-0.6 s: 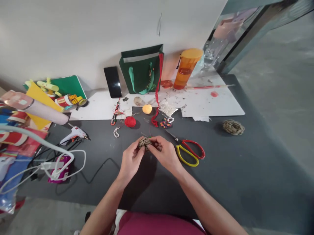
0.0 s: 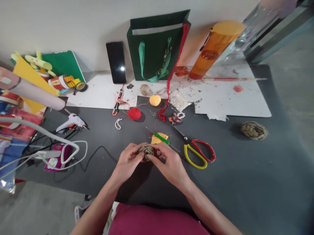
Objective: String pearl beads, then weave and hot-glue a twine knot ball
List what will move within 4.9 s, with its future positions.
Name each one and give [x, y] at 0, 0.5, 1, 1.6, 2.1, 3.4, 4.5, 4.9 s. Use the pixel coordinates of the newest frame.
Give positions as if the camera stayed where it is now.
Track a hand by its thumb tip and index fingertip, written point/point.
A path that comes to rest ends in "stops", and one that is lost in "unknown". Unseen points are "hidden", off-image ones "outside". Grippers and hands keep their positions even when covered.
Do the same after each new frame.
woven twine knot ball: [146, 152] [148, 153] [148, 153] [148, 150] [149, 152] [148, 145] [146, 135] [143, 135]
left hand: [145, 152]/[149, 146] [145, 153]/[146, 149] [138, 148]/[144, 149] [146, 152]/[144, 147] [145, 151]/[145, 150] [145, 148]/[144, 143] [146, 138]/[146, 133] [143, 135]/[145, 134]
right hand: [150, 155]/[148, 148] [157, 156]/[153, 151] [158, 157]/[156, 149] [153, 157]/[153, 146] [155, 155]/[152, 150] [149, 151]/[149, 143] [149, 139]/[148, 132] [152, 136]/[148, 132]

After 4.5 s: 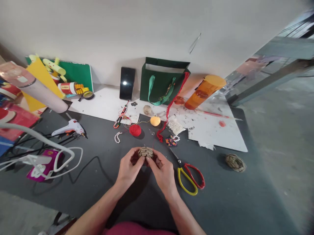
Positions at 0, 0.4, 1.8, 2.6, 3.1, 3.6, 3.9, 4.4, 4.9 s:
woven twine knot ball: [145, 153] [143, 153] [98, 179] [104, 183] [101, 186] [79, 215] [103, 211] [96, 216] [114, 215]
white hot glue gun: [73, 127] [73, 127] [73, 127] [60, 129] [69, 110] [101, 127] [107, 146] [123, 156] [136, 159]
black power cord with plug: [32, 144] [32, 144] [32, 144] [32, 144] [56, 143] [88, 190] [82, 207] [93, 191] [103, 178]
left hand: [145, 156]/[144, 151] [143, 153]/[144, 152] [96, 183]/[95, 175] [100, 188]/[101, 179] [98, 191]/[97, 182] [77, 218]/[74, 208] [99, 215]/[101, 203] [95, 223]/[97, 205] [111, 221]/[115, 201]
right hand: [148, 157]/[146, 150] [152, 155]/[147, 150] [92, 147]/[90, 149] [61, 126]/[60, 127] [78, 117]/[67, 114] [105, 142]/[91, 146] [97, 187]/[109, 173] [135, 191]/[137, 183] [146, 187]/[151, 173]

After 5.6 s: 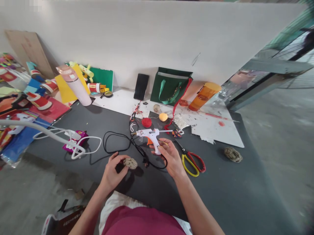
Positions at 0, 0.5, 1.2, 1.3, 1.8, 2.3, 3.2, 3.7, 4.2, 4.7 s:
woven twine knot ball: [130, 163] [132, 160] [128, 163] [129, 163] [129, 163] [128, 162] [174, 185] [170, 180] [171, 181] [165, 173]
white hot glue gun: [150, 136] [152, 135] [154, 136] [152, 136] [152, 137] [156, 132] [162, 135] stops
left hand: [126, 165]/[130, 160] [127, 161]/[131, 157] [124, 165]/[128, 160] [124, 165]/[128, 160] [125, 165]/[128, 160] [125, 164]/[127, 159] [168, 180]/[176, 179] [168, 183]/[176, 180] [167, 184]/[175, 180] [163, 173]/[167, 168]
right hand: [158, 146]/[160, 141] [159, 148]/[159, 139] [160, 151]/[160, 141] [158, 151]/[159, 141] [157, 152]/[158, 142] [161, 146]/[161, 137] [163, 144]/[160, 140] [159, 141]/[158, 146] [161, 143]/[159, 143] unknown

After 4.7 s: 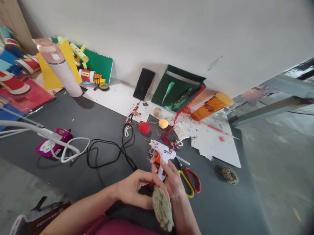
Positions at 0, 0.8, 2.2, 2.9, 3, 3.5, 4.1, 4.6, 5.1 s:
woven twine knot ball: [162, 208] [115, 163] [113, 165] [116, 165] [117, 165] [123, 170] [124, 170] [123, 170] [137, 175]
white hot glue gun: [160, 150] [157, 146] [155, 142] [164, 150] [165, 151] [175, 156] [176, 155] [170, 146] [156, 145]
left hand: [160, 211]/[165, 199] [126, 152]/[124, 159] [120, 157]/[121, 163] [120, 154]/[123, 163] [122, 154]/[124, 163] [125, 165]/[126, 167] [127, 161]/[126, 167] [127, 161]/[129, 167] [137, 179]/[140, 172]

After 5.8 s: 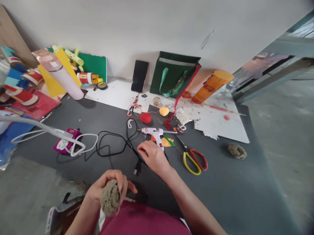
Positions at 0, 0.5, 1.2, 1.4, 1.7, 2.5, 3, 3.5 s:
woven twine knot ball: [111, 198] [101, 193] [128, 159] [132, 157] [134, 156] [152, 146] [145, 150] [143, 151]
black power cord with plug: [119, 144] [115, 145] [117, 137] [117, 137] [117, 137] [121, 147] [112, 156] [94, 167]
left hand: [116, 180]/[117, 191] [102, 191]/[108, 186] [127, 162]/[125, 155] [130, 162]/[128, 154] [132, 160]/[131, 153] [125, 163]/[125, 160] [89, 163]/[91, 164] [0, 179]/[14, 183]
right hand: [141, 150]/[138, 153] [134, 153]/[129, 154] [134, 163]/[128, 152] [132, 164]/[131, 155] [137, 163]/[133, 155] [152, 149]/[149, 145] [144, 154]/[143, 150] [144, 155]/[142, 151]

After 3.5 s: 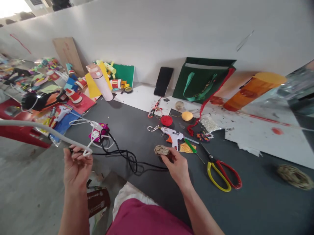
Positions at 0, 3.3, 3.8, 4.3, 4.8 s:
woven twine knot ball: [161, 151] [162, 149] [161, 150] [167, 164] [177, 145]
right hand: [162, 154]/[160, 150] [162, 154]/[161, 149] [162, 154]/[160, 149] [166, 167]/[163, 162] [179, 151]/[177, 147]

